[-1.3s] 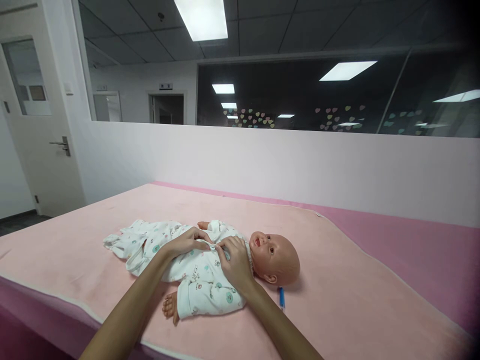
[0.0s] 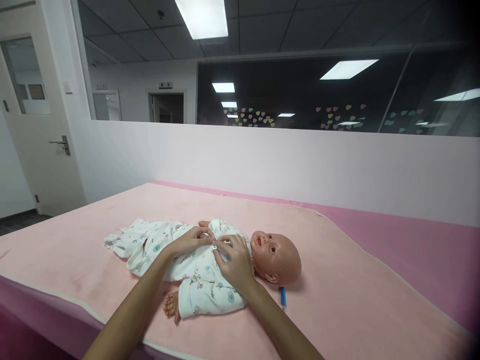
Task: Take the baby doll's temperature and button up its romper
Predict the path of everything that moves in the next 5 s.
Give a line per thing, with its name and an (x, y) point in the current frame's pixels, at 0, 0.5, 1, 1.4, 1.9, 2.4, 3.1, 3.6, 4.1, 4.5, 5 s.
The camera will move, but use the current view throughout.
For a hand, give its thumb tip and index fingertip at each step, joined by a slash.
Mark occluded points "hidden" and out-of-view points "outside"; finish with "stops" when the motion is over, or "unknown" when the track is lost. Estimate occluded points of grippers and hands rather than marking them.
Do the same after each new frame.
left hand: (216, 238)/(216, 244) (205, 234)/(205, 237) (202, 235)/(201, 241) (204, 231)/(198, 242) (204, 232)/(200, 241) (202, 230)/(199, 245) (194, 254)/(203, 244) (194, 252)/(204, 236) (194, 253)/(204, 242) stops
right hand: (217, 250)/(212, 244) (220, 248)/(219, 252) (193, 247)/(196, 246) (196, 245)/(197, 250) (197, 249)/(197, 251) (197, 249)/(199, 253) (201, 247)/(198, 243) (202, 247)/(198, 243) (203, 247)/(199, 247) (202, 245)/(198, 246) (206, 242)/(198, 245)

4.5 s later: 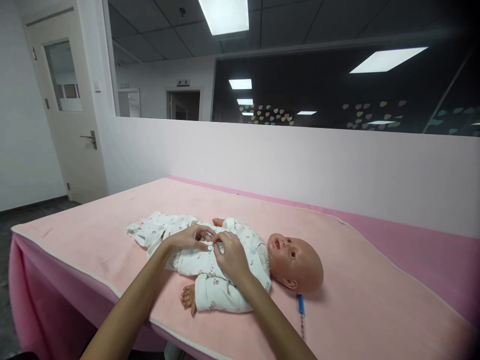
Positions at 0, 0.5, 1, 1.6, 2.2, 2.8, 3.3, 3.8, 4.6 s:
glass thermometer with blue cap: (301, 317) (301, 317) (301, 317) (301, 317) (301, 317) (301, 317) (276, 244) (253, 179) (250, 189)
left hand: (212, 249)/(219, 239) (213, 252)/(220, 240) (213, 252)/(218, 242) (215, 244)/(221, 240) (214, 254)/(216, 246) (214, 252)/(215, 248) (215, 253)/(215, 247) (216, 251)/(215, 248) (205, 164)/(214, 166)
right hand: (218, 243)/(214, 244) (221, 240)/(214, 242) (218, 243)/(212, 243) (219, 243)/(215, 243) (269, 262)/(265, 256) (256, 243)/(259, 249) (290, 261)/(290, 265) (284, 171)/(282, 177) (283, 180)/(283, 186)

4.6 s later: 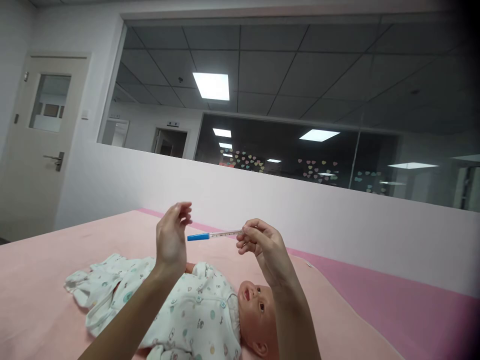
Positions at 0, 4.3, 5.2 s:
glass thermometer with blue cap: (214, 235) hidden outside
white patterned baby romper: (169, 311) (165, 299) (162, 313)
left hand: (178, 207)/(187, 208) (210, 309)/(227, 302) (213, 304)/(218, 301)
right hand: (244, 226)/(245, 231) (212, 310)/(208, 294) (220, 310)/(213, 302)

